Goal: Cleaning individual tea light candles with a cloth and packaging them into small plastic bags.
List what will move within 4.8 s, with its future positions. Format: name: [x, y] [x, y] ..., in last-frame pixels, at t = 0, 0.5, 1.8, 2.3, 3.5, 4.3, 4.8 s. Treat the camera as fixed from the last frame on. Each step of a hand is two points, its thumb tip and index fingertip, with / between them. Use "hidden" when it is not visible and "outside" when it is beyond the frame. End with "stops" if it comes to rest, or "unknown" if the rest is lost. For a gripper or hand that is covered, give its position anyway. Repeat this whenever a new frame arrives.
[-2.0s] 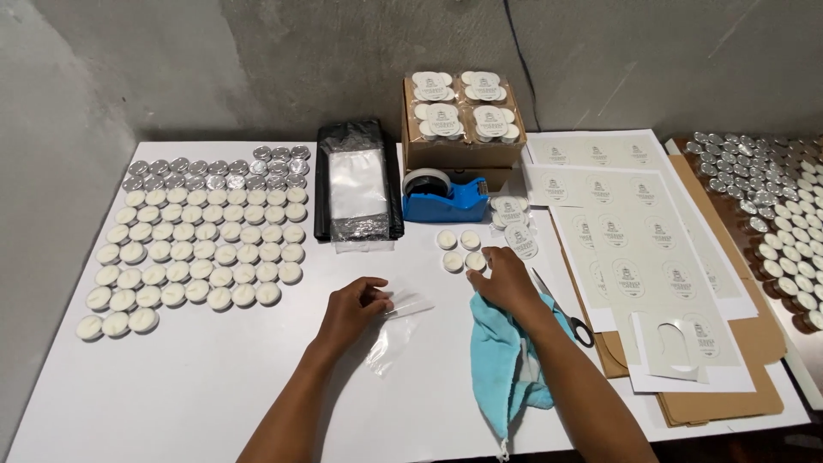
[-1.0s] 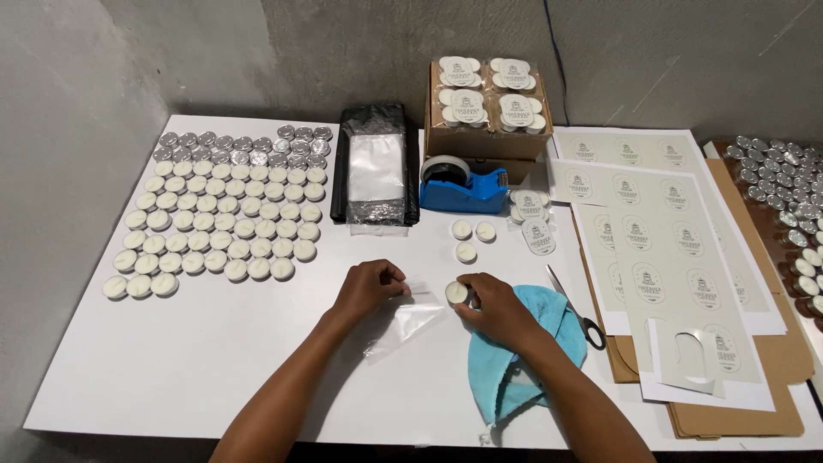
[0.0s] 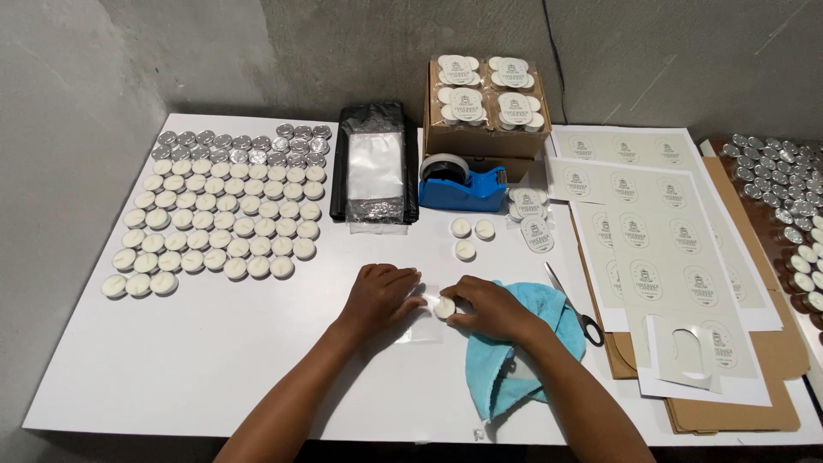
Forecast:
white tea light candle: [444, 307] [446, 307] [455, 291] [483, 349] [438, 309] [424, 305] [404, 309]
turquoise cloth: [517, 354] [517, 354] [517, 354] [542, 366] stops
left hand: [425, 298]/[418, 277] [410, 303]/[410, 303] [414, 285]/[420, 279] [411, 283]/[418, 278] [406, 272]/[402, 271] [400, 329]/[386, 280] [401, 327]/[384, 279]
right hand: [452, 320]/[444, 295] [453, 320]/[448, 295] [459, 304]/[457, 277] [491, 369]/[482, 347] [443, 324]/[441, 301] [444, 316]/[435, 311] [437, 325]/[428, 322]

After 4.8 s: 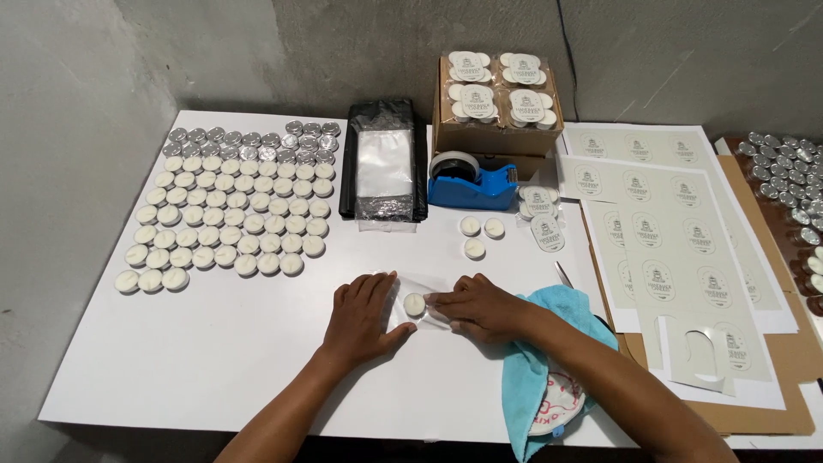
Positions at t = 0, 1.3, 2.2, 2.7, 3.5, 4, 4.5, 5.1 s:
white tea light candle: [475, 248] [475, 248] [453, 292] [427, 290] [408, 281] stops
white tea light candle: [494, 228] [494, 228] [494, 228] [494, 228] [494, 228] [493, 228] [459, 296] [429, 303]
left hand: [410, 324]/[394, 275] [389, 305]/[389, 277] [392, 314]/[386, 279] stops
right hand: [447, 322]/[438, 318] [479, 264]/[485, 244] [459, 304]/[456, 279] [463, 300]/[455, 275] [464, 301]/[441, 282] [489, 242]/[498, 216] [465, 309]/[458, 284] [464, 311]/[439, 296]

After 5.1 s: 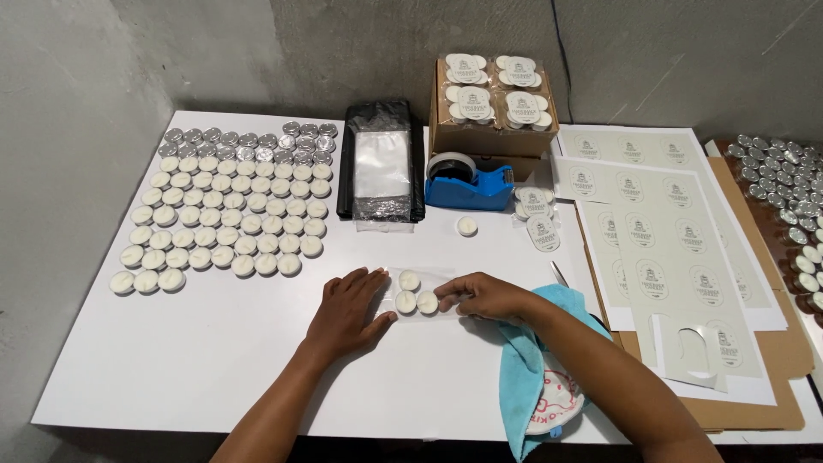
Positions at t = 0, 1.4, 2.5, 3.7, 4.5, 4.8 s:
white tea light candle: [405, 302] [405, 302] [405, 302] [394, 302] [412, 321] [426, 326]
white tea light candle: [409, 280] [409, 280] [409, 280] [393, 280] [395, 306] [404, 317]
white tea light candle: [467, 226] [455, 290] [418, 279] [413, 278] [409, 291] [413, 297]
oval printed label: [543, 233] [543, 233] [543, 233] [543, 233] [531, 243] [468, 239]
left hand: [392, 311]/[387, 278] [392, 311]/[387, 281] [395, 311]/[386, 279] [397, 317]/[386, 278] [398, 330]/[384, 290] [407, 350]/[394, 303]
right hand: [462, 309]/[437, 295] [459, 302]/[457, 281] [461, 292]/[449, 257] [455, 302]/[449, 261] [538, 238]/[538, 226] [482, 234]/[482, 231]

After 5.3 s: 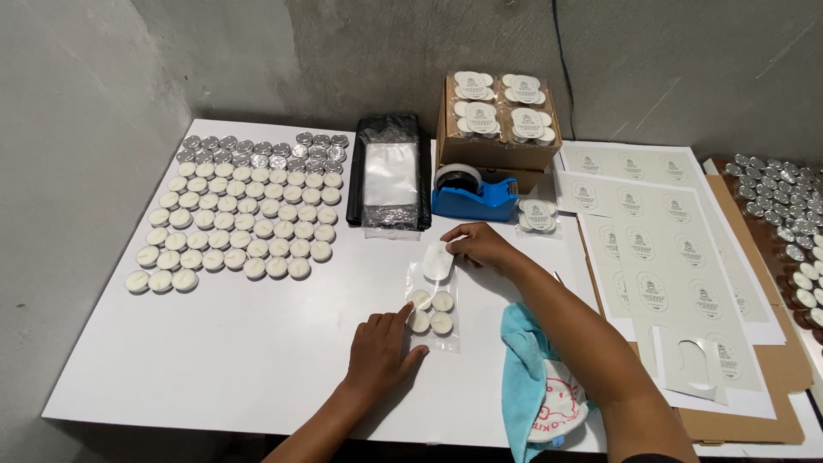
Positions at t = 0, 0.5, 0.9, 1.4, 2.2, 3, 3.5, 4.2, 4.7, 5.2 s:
small clear plastic bag: [433, 306] [433, 306] [435, 308] [435, 310] [436, 310] [435, 308] [434, 305] [431, 281] [434, 266] [431, 305]
white tea light candle: [441, 323] [441, 323] [441, 323] [441, 323] [441, 323] [445, 324] [445, 321] hidden hidden [441, 285]
white tea light candle: [419, 322] [419, 322] [419, 322] [419, 322] [419, 322] [420, 325] [421, 321] hidden hidden [421, 283]
oval printed label: [437, 261] [435, 263] [433, 285] [432, 297] [431, 306] [431, 308] [433, 307] hidden hidden hidden
left hand: [424, 348]/[409, 307] [424, 349]/[406, 306] [425, 348]/[406, 306] [424, 349]/[414, 319] [425, 349]/[413, 318] [407, 287]/[405, 285] [411, 279]/[413, 281] [407, 266]/[408, 268] [404, 257]/[406, 259] [400, 323]/[401, 323]
right hand: [449, 248]/[443, 243] [445, 247]/[442, 242] [444, 261]/[436, 267] [438, 277]/[438, 279] [438, 283]/[439, 288] [463, 290]/[461, 292] [459, 290]/[457, 290] [459, 279]/[455, 274] [464, 267]/[460, 263] [455, 326]/[457, 329]

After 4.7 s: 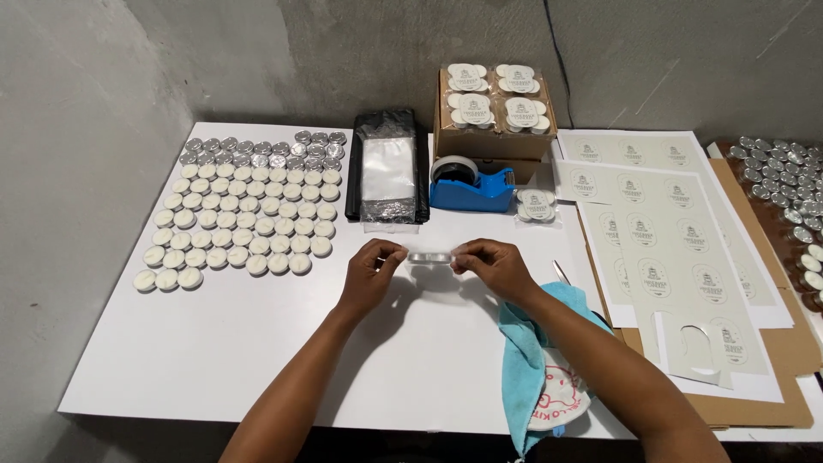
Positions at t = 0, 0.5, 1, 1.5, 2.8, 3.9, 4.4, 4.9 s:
small clear plastic bag: [430, 258] [428, 297] [427, 290] stops
strip of clear tape: hidden hidden hidden hidden hidden [512, 180] [443, 269] [419, 263]
left hand: [400, 250]/[402, 252] [398, 316]/[400, 316] [396, 310]/[398, 309] [409, 294]/[405, 278] [410, 289]/[411, 278] stops
right hand: [459, 259]/[455, 255] [452, 317]/[454, 321] [454, 311]/[456, 313] [448, 292]/[452, 299] [503, 170]/[500, 170] [519, 178]/[518, 178] [457, 265]/[443, 270] [434, 277]/[411, 259]

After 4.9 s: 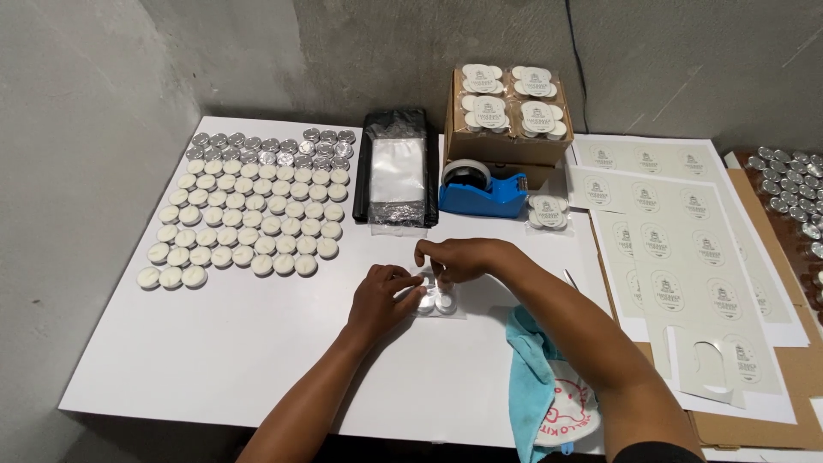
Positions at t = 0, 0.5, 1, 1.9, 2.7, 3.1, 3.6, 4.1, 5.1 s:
small clear plastic bag: [437, 293] [436, 295] [437, 292] [446, 280] [562, 214] [553, 207] stops
oval printed label: hidden hidden hidden hidden [564, 213] [552, 205] stops
right hand: [444, 283]/[421, 263] [440, 290]/[424, 270] [437, 280]/[439, 265] [459, 289]/[448, 270] [580, 210]/[587, 206] [565, 200]/[571, 198] [565, 202]/[580, 191] [604, 276]/[620, 265] [585, 211]/[595, 192]

